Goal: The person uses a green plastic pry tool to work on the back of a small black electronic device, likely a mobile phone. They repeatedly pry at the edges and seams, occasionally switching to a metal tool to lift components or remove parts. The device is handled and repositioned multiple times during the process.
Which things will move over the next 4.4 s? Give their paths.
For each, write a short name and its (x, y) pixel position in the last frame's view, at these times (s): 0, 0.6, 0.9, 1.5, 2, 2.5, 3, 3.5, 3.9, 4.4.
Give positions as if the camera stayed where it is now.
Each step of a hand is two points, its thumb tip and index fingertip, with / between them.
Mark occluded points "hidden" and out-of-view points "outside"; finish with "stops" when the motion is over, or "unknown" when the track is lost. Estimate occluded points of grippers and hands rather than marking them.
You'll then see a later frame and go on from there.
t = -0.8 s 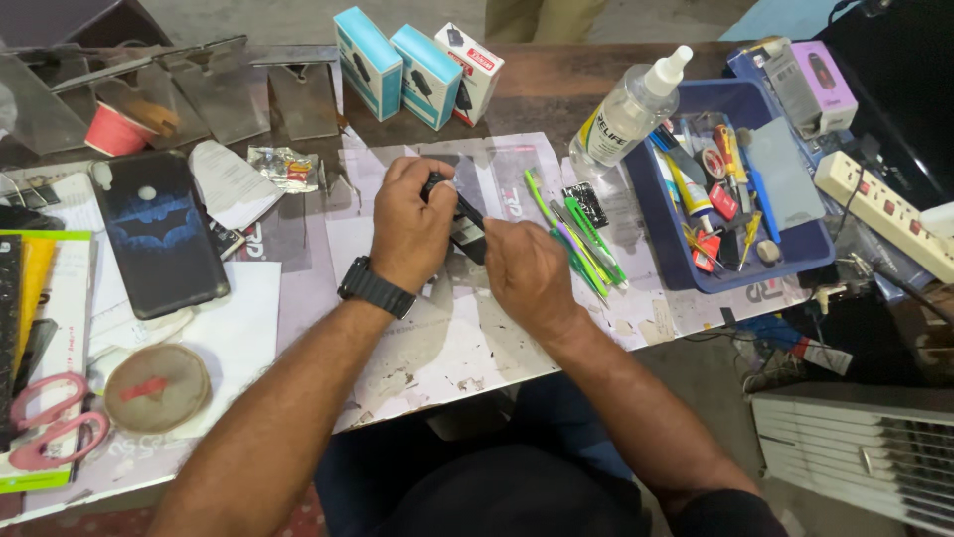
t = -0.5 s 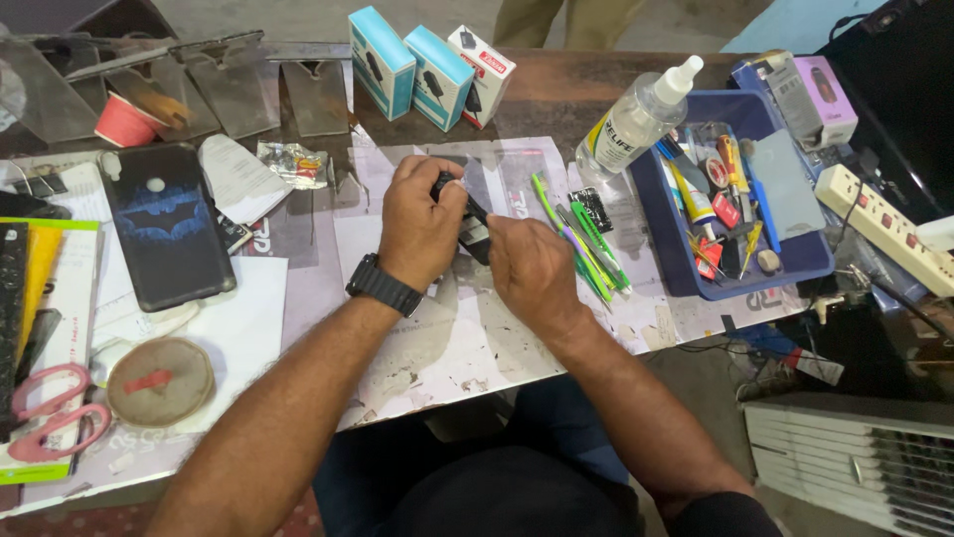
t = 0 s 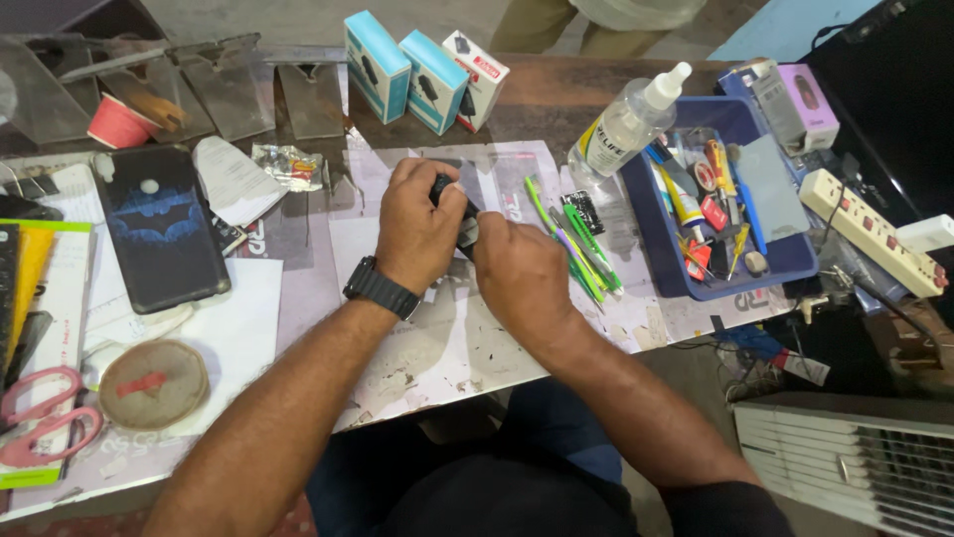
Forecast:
small black mobile phone: (459, 218) (466, 218) (457, 219) (466, 231) stops
thin metal pry tool: hidden hidden hidden (498, 226) (492, 230) (494, 230) (516, 243) (510, 246) (509, 245) (535, 244)
right hand: (484, 235)/(485, 228) (485, 224)/(487, 218) (474, 224)/(485, 227) (483, 226)/(489, 224) (482, 236)/(485, 226) (486, 235)/(488, 225) (506, 243)/(510, 244) (498, 244)/(506, 245) (497, 242)/(505, 243) (518, 249)/(527, 234)

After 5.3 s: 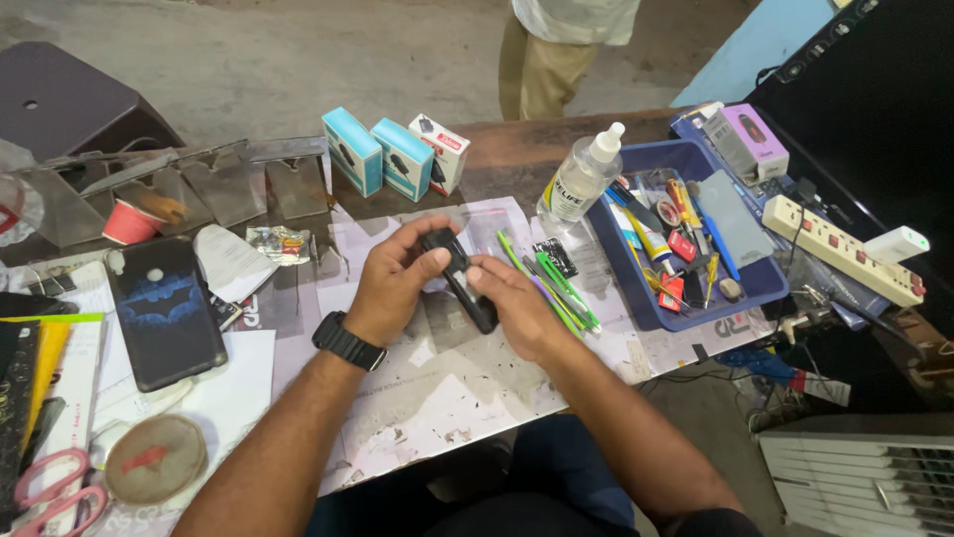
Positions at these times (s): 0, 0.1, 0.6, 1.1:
small black mobile phone: (462, 280) (466, 281) (458, 298) (451, 306)
left hand: (442, 253)/(449, 224) (446, 258)/(451, 226) (452, 267)/(453, 240) (456, 270)/(458, 247)
right hand: (468, 274)/(456, 261) (459, 287)/(463, 241) (454, 288)/(450, 239) (453, 290)/(454, 248)

